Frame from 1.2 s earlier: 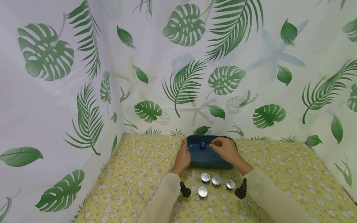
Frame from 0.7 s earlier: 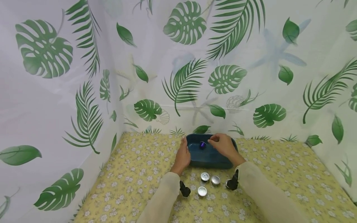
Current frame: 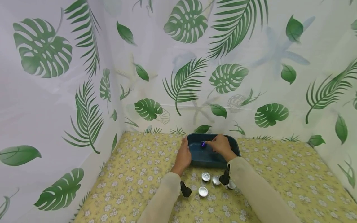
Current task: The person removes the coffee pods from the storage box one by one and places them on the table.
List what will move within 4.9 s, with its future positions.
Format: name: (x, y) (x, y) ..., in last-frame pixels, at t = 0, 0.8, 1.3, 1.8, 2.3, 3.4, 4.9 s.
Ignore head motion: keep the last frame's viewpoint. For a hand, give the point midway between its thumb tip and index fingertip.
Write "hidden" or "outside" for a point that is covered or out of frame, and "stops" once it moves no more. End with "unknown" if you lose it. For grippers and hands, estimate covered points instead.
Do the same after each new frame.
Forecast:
purple coffee pod with silver lid: (204, 144) (203, 145) (203, 145) (204, 146) (204, 146) (208, 143) (210, 150)

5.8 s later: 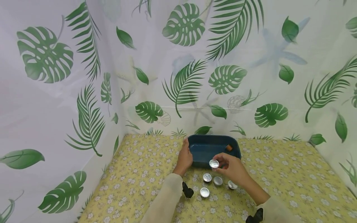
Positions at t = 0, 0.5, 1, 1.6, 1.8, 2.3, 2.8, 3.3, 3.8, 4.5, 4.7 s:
purple coffee pod with silver lid: (214, 164) (218, 172) (221, 180) (221, 189) (220, 191) (217, 195) stops
right hand: (216, 161) (218, 168) (222, 174) (221, 183) (220, 185) (218, 188) (218, 189) (218, 189) (220, 189) (225, 181) (227, 176)

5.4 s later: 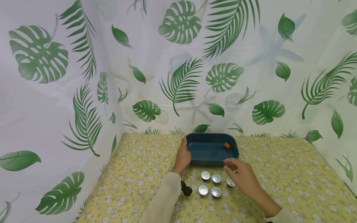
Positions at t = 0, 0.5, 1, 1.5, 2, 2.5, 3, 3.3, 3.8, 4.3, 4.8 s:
right hand: (225, 161) (222, 153) (225, 147) (226, 145) (225, 144) (224, 142) (225, 142) (225, 143) (225, 144) stops

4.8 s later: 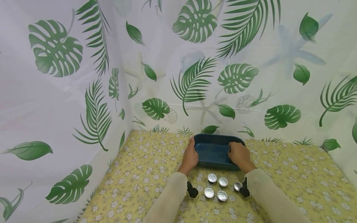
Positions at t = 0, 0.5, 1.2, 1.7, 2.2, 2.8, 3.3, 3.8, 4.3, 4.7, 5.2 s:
orange coffee pod with silver lid: (229, 149) (229, 150) (227, 149) (227, 149) (228, 151) (231, 155) (234, 160) (234, 168) (238, 178) (240, 185) (241, 192)
right hand: (230, 147) (232, 148) (228, 145) (228, 146) (230, 148) (232, 150) (235, 155) (235, 162) (238, 171) (240, 178) (240, 184)

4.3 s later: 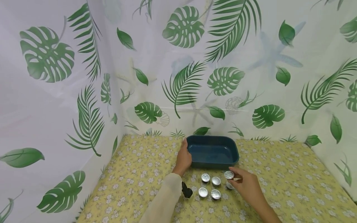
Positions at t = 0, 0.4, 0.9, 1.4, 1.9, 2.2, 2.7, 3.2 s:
orange coffee pod with silver lid: (229, 175) (232, 183) (233, 189) (231, 194) (230, 198) stops
right hand: (230, 169) (232, 176) (232, 181) (231, 188) (229, 192) stops

